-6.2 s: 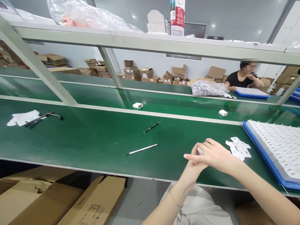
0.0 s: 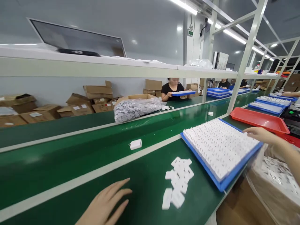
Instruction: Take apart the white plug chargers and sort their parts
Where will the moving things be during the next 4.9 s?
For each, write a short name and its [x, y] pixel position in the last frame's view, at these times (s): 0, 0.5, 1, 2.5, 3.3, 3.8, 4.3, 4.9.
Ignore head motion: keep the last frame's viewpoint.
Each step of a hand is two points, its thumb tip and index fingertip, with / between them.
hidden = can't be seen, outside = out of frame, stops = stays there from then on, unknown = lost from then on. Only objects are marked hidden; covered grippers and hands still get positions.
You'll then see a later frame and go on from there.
white plug charger: [136, 144] hidden hidden hidden outside outside outside outside
white plug charger: [211, 114] [211, 114] [212, 113] hidden outside outside outside outside
white charger cover plate: hidden hidden hidden hidden hidden [188, 161] [153, 188] outside
right hand: [248, 133]/[243, 133] [217, 114]/[217, 112] [211, 113]/[211, 113] unknown

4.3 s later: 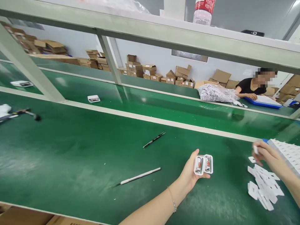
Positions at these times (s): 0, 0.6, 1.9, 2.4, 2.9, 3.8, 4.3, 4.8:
white plug charger: [208, 164] [207, 162] [204, 159] hidden hidden [205, 158] [207, 164] [207, 163]
white charger cover plate: [246, 168] [200, 163] [200, 161] hidden hidden [196, 163] [197, 165] [198, 165]
white charger cover plate: [252, 159] [252, 159] [252, 159] [252, 159] [252, 159] [243, 145] [210, 162] [207, 163]

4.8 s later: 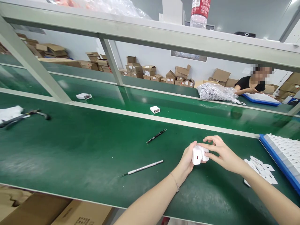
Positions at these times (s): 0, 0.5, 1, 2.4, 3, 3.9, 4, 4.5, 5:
white plug charger: [196, 156] [197, 155] [195, 155] [197, 156] [194, 152] [212, 160] stops
white plug charger: [204, 154] [205, 154] [205, 157] [204, 158] [199, 155] [212, 156] [213, 156] [220, 157] [221, 158]
white plug charger: [155, 109] [155, 109] [155, 109] [155, 109] [155, 109] [155, 109] [155, 109] [155, 109] [218, 119]
white charger cover plate: [197, 157] [197, 156] [195, 156] [198, 158] hidden hidden hidden [212, 157] [212, 158]
white charger cover plate: [205, 154] [205, 154] [207, 159] hidden hidden hidden hidden [220, 157] [221, 158]
left hand: [197, 141]/[202, 146] [197, 140]/[202, 146] [194, 142]/[202, 145] [193, 144]/[197, 146] [189, 141]/[197, 142] [217, 168]/[216, 157] [218, 169]/[216, 155] [217, 162]/[214, 153] [218, 160]/[213, 153]
right hand: [205, 155]/[197, 147] [204, 157]/[197, 147] [204, 163]/[195, 148] [194, 137]/[196, 148] [188, 137]/[191, 149] [205, 141]/[210, 156] [207, 140]/[208, 154] [222, 143]/[217, 139] [212, 122]/[213, 118]

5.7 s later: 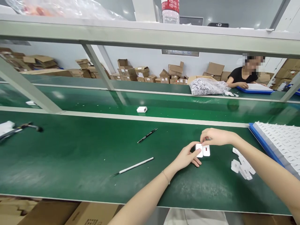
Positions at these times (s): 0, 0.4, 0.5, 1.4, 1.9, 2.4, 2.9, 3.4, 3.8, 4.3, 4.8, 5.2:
white plug charger: [208, 138] hidden hidden hidden [213, 135] stops
white plug charger: [142, 109] [142, 109] [142, 109] [142, 109] [142, 109] [142, 109] [142, 109] [142, 109] [142, 109] [142, 109] [200, 112] [203, 114]
left hand: [203, 150]/[202, 145] [204, 153]/[202, 146] [205, 154]/[202, 146] [205, 160]/[200, 145] [204, 160]/[200, 145] [207, 153]/[202, 145] [208, 152]/[202, 146] [208, 152]/[201, 147] [210, 152]/[201, 147] [207, 153]/[200, 146] [203, 147]/[204, 145] [204, 142]/[207, 145]
right hand: [203, 143]/[203, 145] [201, 148]/[200, 146] [201, 147]/[200, 146] [199, 151]/[201, 147] [210, 136]/[212, 141] [210, 156]/[201, 148] [209, 157]/[204, 148] [203, 143]/[203, 147] [203, 141]/[206, 147] [208, 121]/[208, 131] [199, 117]/[199, 113] [201, 115]/[202, 112]

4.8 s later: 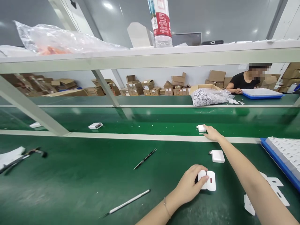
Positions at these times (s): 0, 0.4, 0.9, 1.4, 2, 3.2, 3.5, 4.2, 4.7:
white plug charger: [202, 128] [206, 130] [206, 152] [202, 148] [227, 187] [224, 185] [221, 182] [222, 184] [223, 184]
left hand: [207, 177]/[209, 173] [208, 171]/[212, 173] [200, 165]/[206, 168] [192, 170]/[198, 170] [217, 198]/[217, 172] [215, 193]/[212, 168] [216, 191]/[212, 176] stops
right hand: [202, 132]/[202, 127] [205, 130]/[205, 126] [223, 148]/[220, 146] [200, 153]/[199, 144] [231, 197]/[221, 168] [232, 211]/[225, 214] [218, 195]/[209, 184] [217, 200]/[209, 188] [222, 201]/[213, 191]

